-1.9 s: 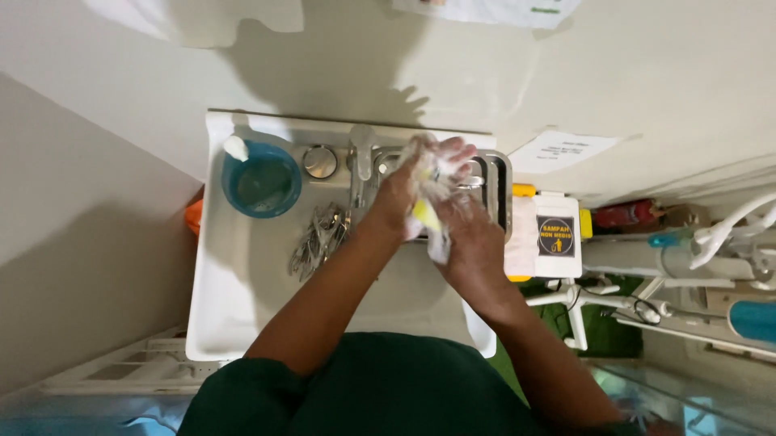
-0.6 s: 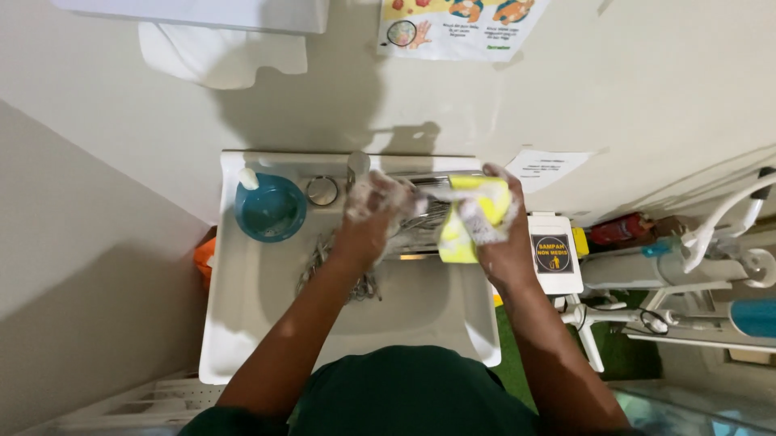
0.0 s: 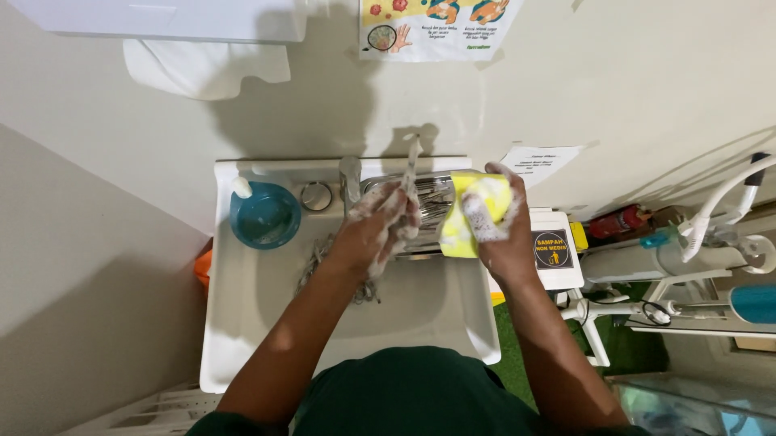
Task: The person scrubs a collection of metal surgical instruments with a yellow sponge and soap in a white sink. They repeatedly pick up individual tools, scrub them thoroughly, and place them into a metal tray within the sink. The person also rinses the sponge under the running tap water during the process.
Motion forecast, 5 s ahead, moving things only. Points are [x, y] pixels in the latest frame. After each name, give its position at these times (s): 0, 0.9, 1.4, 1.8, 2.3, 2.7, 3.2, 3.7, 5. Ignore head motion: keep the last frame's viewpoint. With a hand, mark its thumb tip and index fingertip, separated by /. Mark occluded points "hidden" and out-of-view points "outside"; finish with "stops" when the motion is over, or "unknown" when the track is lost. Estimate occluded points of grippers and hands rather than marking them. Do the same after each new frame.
yellow and green sponge: [473, 213] [458, 180] [459, 205] [457, 193] [448, 200] [465, 200] [496, 189] [457, 187] [510, 215]
metal dental tweezers: [411, 182] [406, 182] [402, 178] [413, 189] [416, 181] [425, 193] [420, 179] [413, 179] [414, 207]
left hand: [404, 194]/[415, 193] [398, 198]/[402, 186] [394, 196]/[402, 184] [404, 209]/[409, 194] [393, 214]/[403, 191] [417, 211]/[423, 203] [401, 204]/[399, 190] [391, 218]/[385, 238] [377, 258]/[374, 269]
right hand: [465, 198]/[488, 168] [452, 171]/[470, 149] [459, 196]/[457, 166] [448, 183]/[450, 157] [446, 190]/[454, 159] [453, 206]/[459, 175] [486, 190]/[499, 161] [443, 199]/[429, 183] [469, 213]/[451, 216]

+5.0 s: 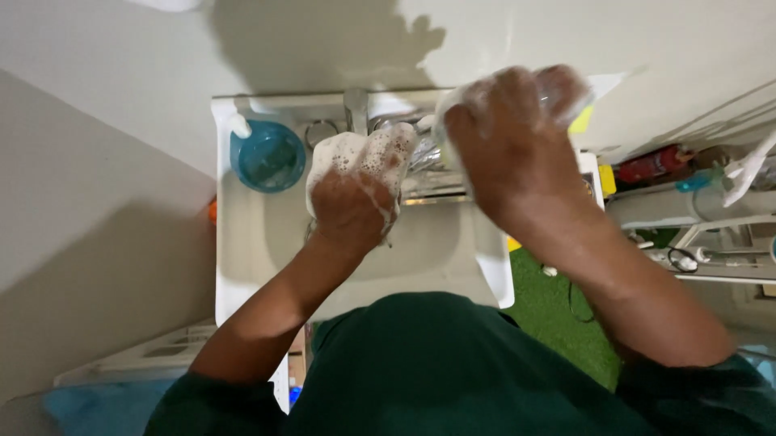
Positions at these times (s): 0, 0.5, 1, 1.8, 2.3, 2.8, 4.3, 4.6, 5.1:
yellow and green sponge: [533, 115] [520, 125] [531, 114] [519, 112] [475, 119] [447, 134] [461, 63] [443, 66] [424, 164]
metal dental tweezers: [418, 125] [414, 135] [413, 133] [406, 138] [395, 141] [384, 120] [379, 82] [380, 87] [325, 65]
left hand: [376, 185]/[374, 197] [380, 189]/[384, 166] [376, 192]/[376, 195] [385, 190]/[381, 191] [395, 185]/[384, 157] [383, 185]/[375, 150] [359, 127]/[355, 113] [376, 138]/[381, 108] [310, 88]/[347, 88]
right hand: [483, 116]/[460, 121] [488, 130]/[467, 126] [491, 133]/[469, 119] [472, 132]/[457, 119] [458, 138]/[454, 123] [433, 138]/[448, 101] [439, 72]/[467, 31] [428, 69]/[450, 28] [406, 178]/[404, 143]

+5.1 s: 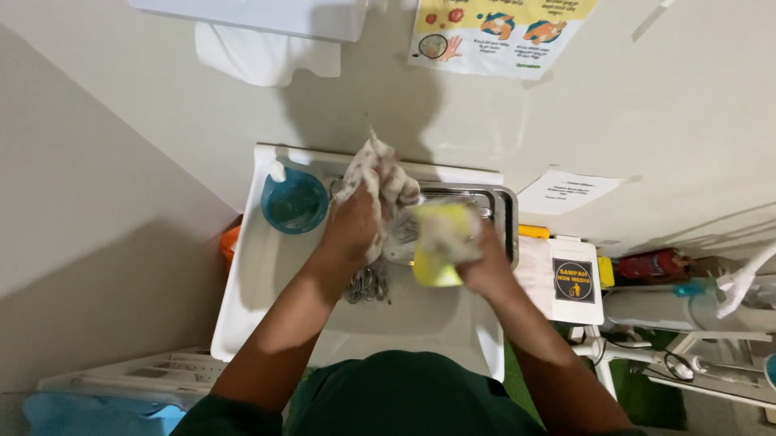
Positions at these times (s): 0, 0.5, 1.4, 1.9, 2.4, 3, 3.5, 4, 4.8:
yellow and green sponge: [443, 242] [447, 231] [423, 264] [474, 251] [488, 290] [483, 309] [468, 300] [461, 289] [437, 231]
metal dental tweezers: [376, 157] [381, 195] [384, 218] [341, 244] hidden hidden hidden hidden hidden
left hand: [362, 173]/[389, 175] [368, 181]/[387, 173] [379, 193]/[392, 188] [342, 232]/[347, 242] [391, 294]/[388, 293] [381, 288]/[376, 288] [406, 248]/[404, 244] [416, 218]/[415, 226] [392, 276]/[396, 283]
right hand: [426, 252]/[428, 223] [448, 229]/[460, 189] [416, 274]/[406, 242] [473, 248]/[472, 222] [496, 284]/[501, 274] [487, 302]/[485, 293] [470, 306]/[469, 289] [465, 306]/[458, 279] [427, 243]/[440, 217]

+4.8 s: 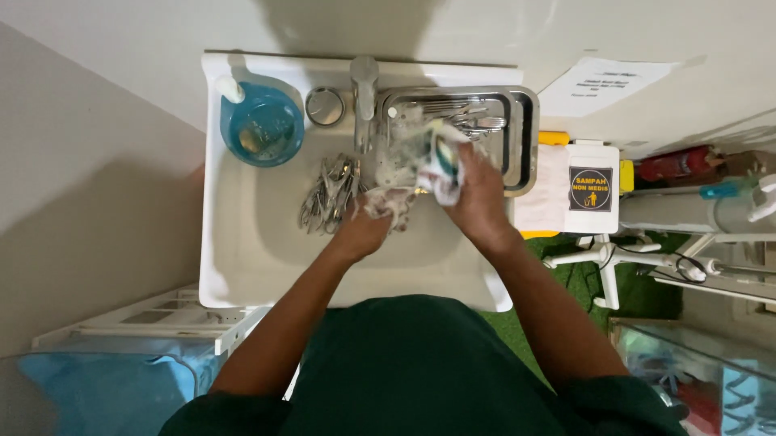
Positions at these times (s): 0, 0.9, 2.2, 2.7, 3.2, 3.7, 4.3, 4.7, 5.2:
yellow and green sponge: [443, 163] [437, 167] [417, 174] [413, 172] [435, 153] [443, 141] [402, 209] [405, 219] [399, 233]
thin hooked dental probe: [406, 194] [400, 199] [384, 198] [380, 190] [399, 175] [400, 165] [375, 140] [374, 167] [373, 162]
left hand: [390, 216]/[396, 222] [380, 222]/[384, 208] [385, 198]/[387, 185] [383, 195]/[383, 185] [383, 197]/[384, 190] [384, 191]/[392, 179] [375, 148]/[397, 125] [367, 133]/[393, 110] [361, 127]/[382, 120]
right hand: [430, 179]/[446, 146] [432, 186]/[429, 154] [417, 198]/[424, 148] [407, 195]/[413, 155] [418, 184]/[422, 149] [422, 171]/[441, 124] [412, 223]/[407, 185] [421, 237]/[417, 179] [407, 245]/[405, 205]

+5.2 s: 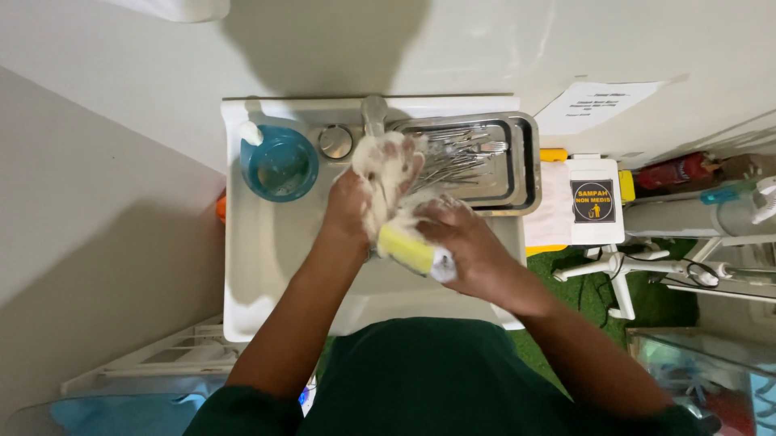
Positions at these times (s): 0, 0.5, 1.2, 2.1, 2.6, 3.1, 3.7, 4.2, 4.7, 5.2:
yellow and green sponge: [411, 248] [426, 245] [454, 234] [441, 227] [460, 213] [463, 210] [497, 201] [499, 237] [456, 229] [456, 253]
thin hooked dental probe: [382, 182] [385, 165] [387, 148] [415, 165] [466, 154] [413, 222] [399, 167] [479, 83] [477, 89] [440, 93]
left hand: [369, 150]/[389, 142] [387, 156]/[405, 151] [387, 155]/[402, 146] [390, 167]/[421, 133] [397, 204]/[399, 198] [385, 241]/[390, 227] [409, 194]/[414, 170] [450, 143]/[463, 117] [475, 108]/[491, 108] [415, 149]/[453, 110]
right hand: [419, 259]/[415, 221] [425, 262]/[416, 228] [441, 245]/[437, 218] [445, 246]/[429, 210] [448, 206]/[445, 181] [456, 201]/[452, 178] [500, 186]/[495, 179] [503, 230]/[500, 214] [466, 254]/[457, 205] [448, 271]/[447, 252]

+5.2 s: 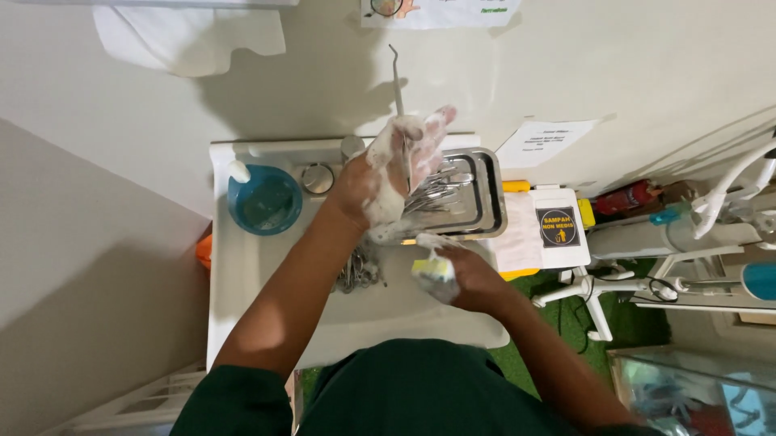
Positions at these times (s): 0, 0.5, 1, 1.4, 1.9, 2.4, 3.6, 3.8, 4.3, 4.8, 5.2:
yellow and green sponge: [433, 272] [453, 266] [469, 270] [479, 265] [490, 266] [482, 264] [481, 262] [482, 258] [473, 258] [480, 234] [462, 177]
thin hooked dental probe: [401, 124] [363, 212] hidden hidden hidden hidden hidden hidden hidden hidden hidden
slim metal dental instrument: hidden hidden hidden hidden hidden hidden hidden hidden hidden [431, 196] [419, 209]
left hand: [383, 169]/[414, 137] [367, 231]/[381, 211] [326, 273]/[323, 273] [363, 249]/[358, 252] [407, 206]/[399, 204] [410, 194]/[406, 185] [425, 195]/[415, 206] [414, 223]/[398, 227] [393, 230]/[390, 228] [421, 204]/[421, 198] [397, 237]/[392, 228]
right hand: [426, 290]/[424, 272] [445, 275]/[435, 251] [464, 263]/[461, 259] [477, 251]/[471, 253] [489, 255]/[483, 256] [480, 253]/[474, 250] [481, 245]/[473, 249] [481, 241]/[473, 246] [475, 241]/[467, 245] [480, 220]/[476, 217] [456, 189]/[464, 167]

